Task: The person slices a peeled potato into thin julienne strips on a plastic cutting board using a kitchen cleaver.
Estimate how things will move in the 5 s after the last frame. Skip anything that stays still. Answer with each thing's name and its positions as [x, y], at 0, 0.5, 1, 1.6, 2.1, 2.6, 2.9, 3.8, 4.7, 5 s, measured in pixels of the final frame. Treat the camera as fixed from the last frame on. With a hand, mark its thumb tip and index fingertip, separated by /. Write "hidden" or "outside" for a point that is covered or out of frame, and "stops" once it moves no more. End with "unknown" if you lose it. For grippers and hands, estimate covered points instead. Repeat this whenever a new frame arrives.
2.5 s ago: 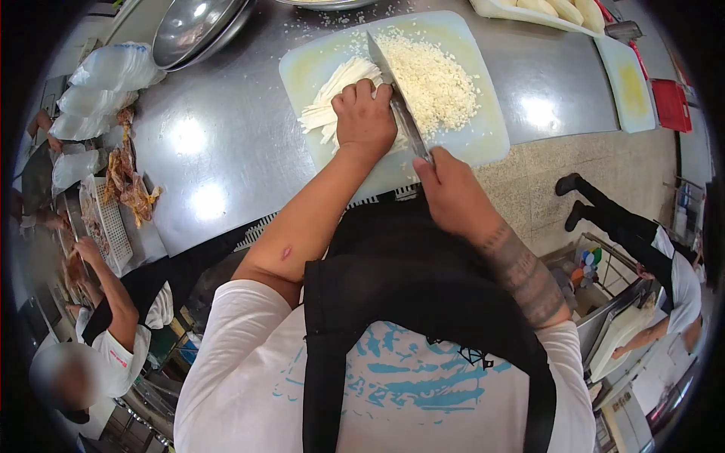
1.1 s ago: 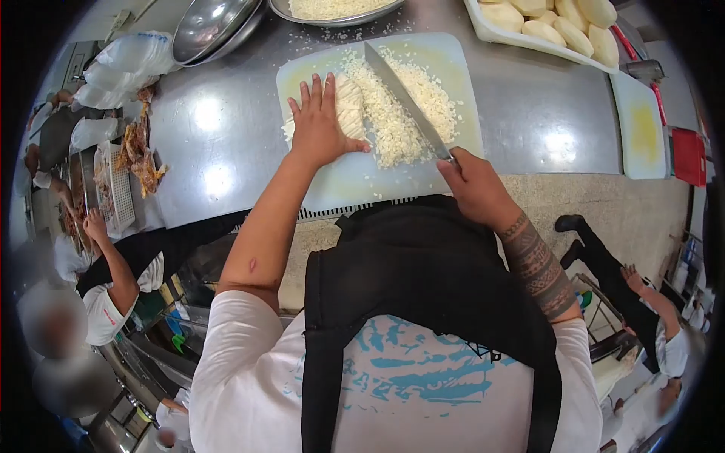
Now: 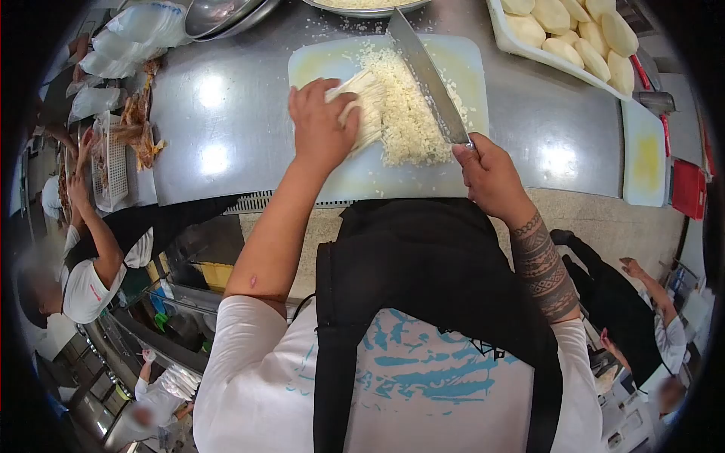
large steel kitchen knife: [436, 91] [437, 91] [433, 93] [389, 91] [379, 78] [378, 83] [378, 83] [373, 85] [379, 107] [377, 114]
bunch of julienned potato strips: [349, 111] [349, 113] [346, 121] [343, 118] [339, 118] [342, 118] [343, 118] [340, 116] [338, 121] [337, 122]
left hand: [352, 111]/[351, 101] [342, 110]/[343, 104] [372, 119]/[373, 112] [361, 83]/[359, 76] [359, 86]/[360, 77] [361, 88]/[361, 82] [360, 88]/[359, 81] [356, 88]/[356, 82] [350, 99]/[351, 89] [350, 98]/[349, 90]
right hand: [456, 148]/[465, 161] [457, 148]/[464, 163] [455, 153]/[463, 167] [419, 140]/[435, 143] [412, 122]/[428, 124] [403, 123]/[417, 125] [401, 123]/[414, 124] [402, 132]/[415, 133] [405, 160]/[420, 163] [402, 169]/[417, 171]

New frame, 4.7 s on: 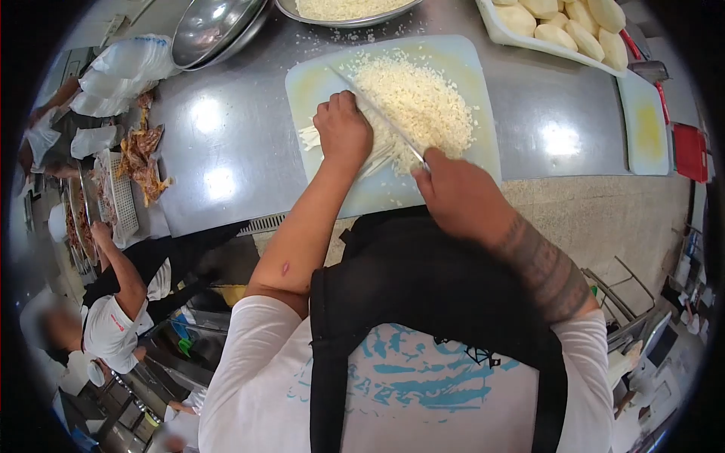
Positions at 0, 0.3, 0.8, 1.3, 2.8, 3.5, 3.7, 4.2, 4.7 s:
large steel kitchen knife: [385, 121] [384, 128] [382, 127] [373, 120] [430, 108] [427, 108] [402, 117] [390, 133] [383, 119]
bunch of julienned potato strips: [343, 137] [342, 138] [342, 139] [341, 139] [358, 162] [349, 137] [348, 135] [344, 139] [343, 142]
left hand: [353, 113]/[352, 102] [352, 112]/[350, 104] [353, 109]/[350, 103] [353, 112]/[351, 106] [409, 191]/[365, 124] [391, 157]/[341, 90] [366, 112]/[332, 93] [354, 116]/[352, 103] [353, 116]/[353, 104]
right hand: [418, 173]/[433, 172] [416, 182]/[431, 181] [410, 170]/[421, 165] [406, 171]/[420, 169] [461, 156]/[472, 157] [462, 168]/[474, 171] [440, 171]/[453, 168] [441, 192]/[455, 189] [417, 161]/[430, 159]

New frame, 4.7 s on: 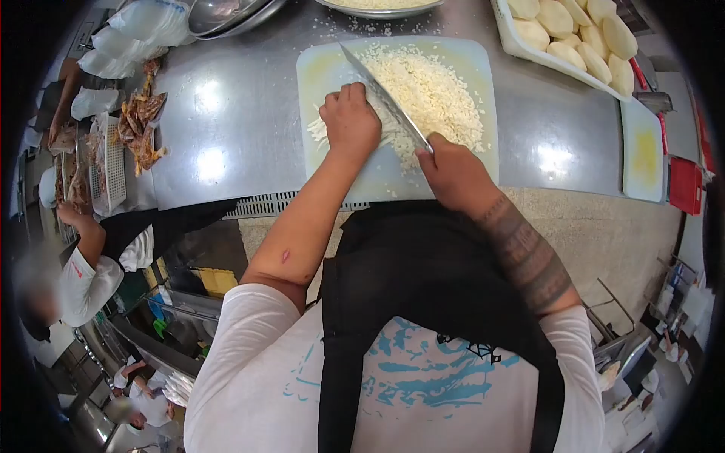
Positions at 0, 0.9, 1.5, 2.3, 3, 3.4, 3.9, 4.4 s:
large steel kitchen knife: [392, 106] [389, 118] [382, 122] [377, 114] [373, 129] [371, 122] [382, 112] [427, 95]
left hand: [361, 103]/[362, 91] [362, 103]/[360, 93] [360, 105]/[359, 97] [354, 110]/[354, 98] [356, 110]/[353, 101] [355, 111]/[352, 102] [350, 106]/[346, 98] [388, 177]/[387, 169]
right hand: [421, 152]/[433, 152] [414, 175]/[428, 174] [405, 181]/[420, 178] [405, 167]/[419, 166] [406, 187]/[419, 186] [404, 180]/[416, 176] [409, 156]/[423, 157] [452, 155]/[464, 155]

